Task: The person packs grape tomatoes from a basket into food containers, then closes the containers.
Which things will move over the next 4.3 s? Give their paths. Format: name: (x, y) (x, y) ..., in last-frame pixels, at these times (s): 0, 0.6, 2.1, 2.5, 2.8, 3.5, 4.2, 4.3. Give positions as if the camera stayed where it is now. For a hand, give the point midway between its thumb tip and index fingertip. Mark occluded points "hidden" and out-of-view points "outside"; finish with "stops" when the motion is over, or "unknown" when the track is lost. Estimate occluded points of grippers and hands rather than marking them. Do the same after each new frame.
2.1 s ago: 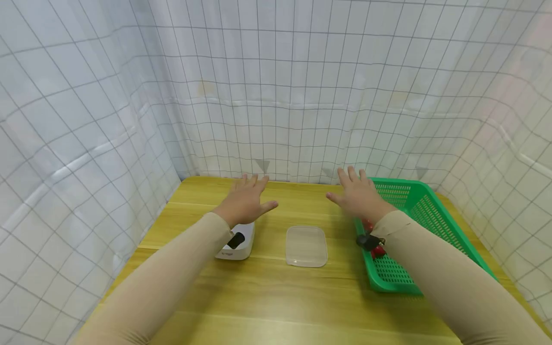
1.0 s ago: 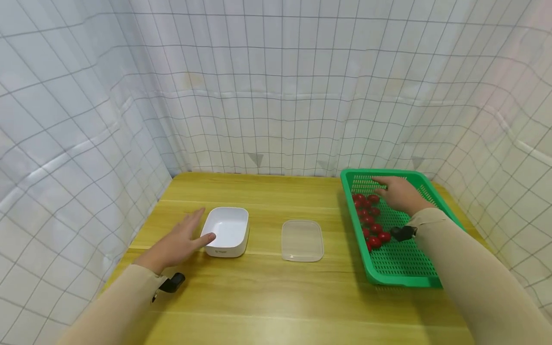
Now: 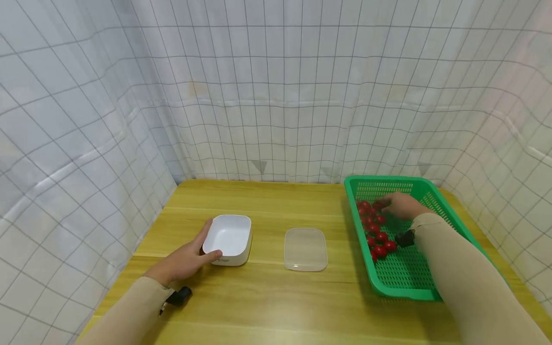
red grape tomato: (377, 206) (380, 209) (383, 193) (371, 179) (346, 174) (284, 183) (244, 212) (240, 216)
right hand: (369, 206) (370, 211) (372, 195) (358, 181) (335, 175) (272, 188) (234, 217) (230, 221)

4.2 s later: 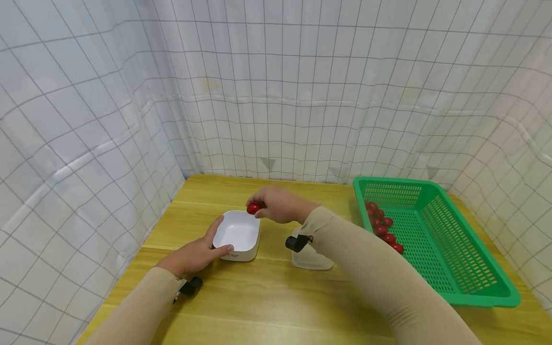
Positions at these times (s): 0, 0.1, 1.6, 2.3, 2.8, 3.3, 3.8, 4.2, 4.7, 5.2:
red grape tomato: (254, 208) (249, 212) (237, 248) stops
right hand: (243, 212) (239, 217) (231, 223) (265, 183) (343, 180) (378, 210) (378, 220) (377, 222) stops

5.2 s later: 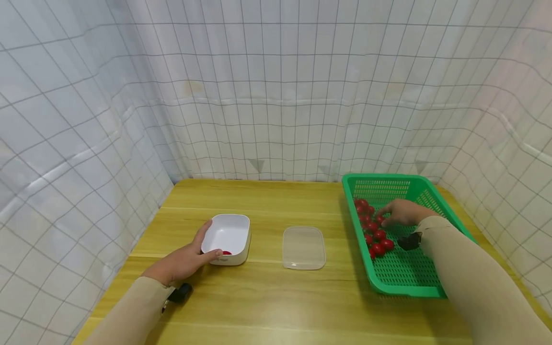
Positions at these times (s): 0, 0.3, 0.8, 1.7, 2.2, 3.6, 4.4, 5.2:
red grape tomato: (379, 219) (380, 219) (381, 219) (383, 213) (381, 192) (252, 206) (226, 232) (222, 234)
right hand: (369, 223) (370, 222) (370, 222) (371, 215) (370, 194) (247, 209) (221, 235) (220, 237)

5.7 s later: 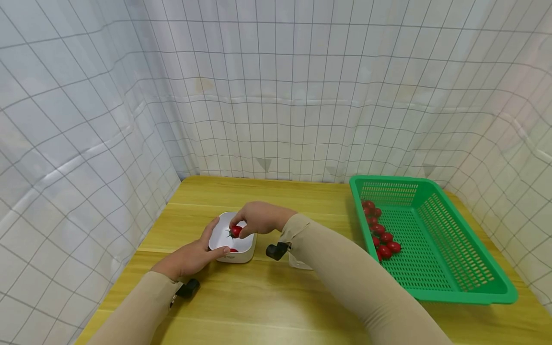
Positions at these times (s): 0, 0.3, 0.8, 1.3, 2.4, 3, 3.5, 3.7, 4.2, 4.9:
red grape tomato: (235, 231) (235, 233) (233, 234) (247, 228) stops
right hand: (227, 235) (225, 236) (224, 237) (223, 235) (341, 190) (385, 237) (387, 247) stops

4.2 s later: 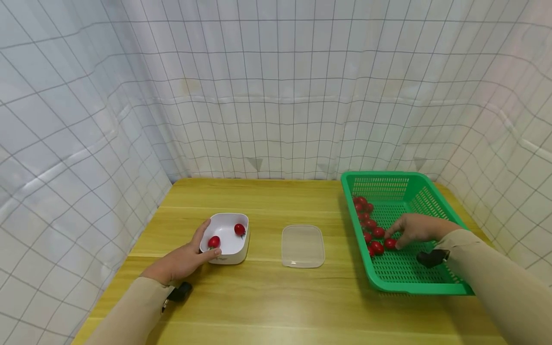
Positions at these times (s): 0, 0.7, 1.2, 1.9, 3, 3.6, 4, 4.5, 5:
red grape tomato: (390, 244) (392, 243) (391, 243) (392, 243) (380, 199) (330, 190) (291, 196) (252, 210) (231, 224)
right hand: (381, 244) (383, 244) (384, 243) (384, 243) (369, 200) (321, 191) (282, 197) (243, 212) (223, 225)

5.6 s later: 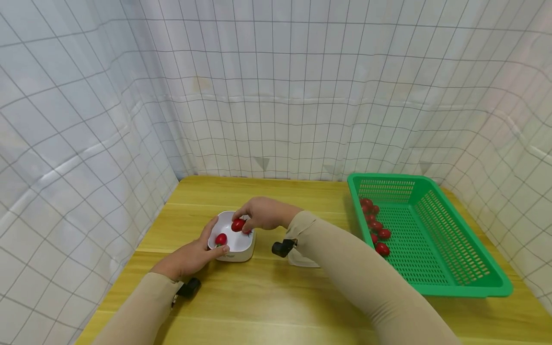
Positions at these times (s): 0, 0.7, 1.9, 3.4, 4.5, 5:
red grape tomato: (238, 225) (236, 227) (246, 238) stops
right hand: (229, 227) (227, 229) (228, 220) (367, 207) (367, 213) (366, 212)

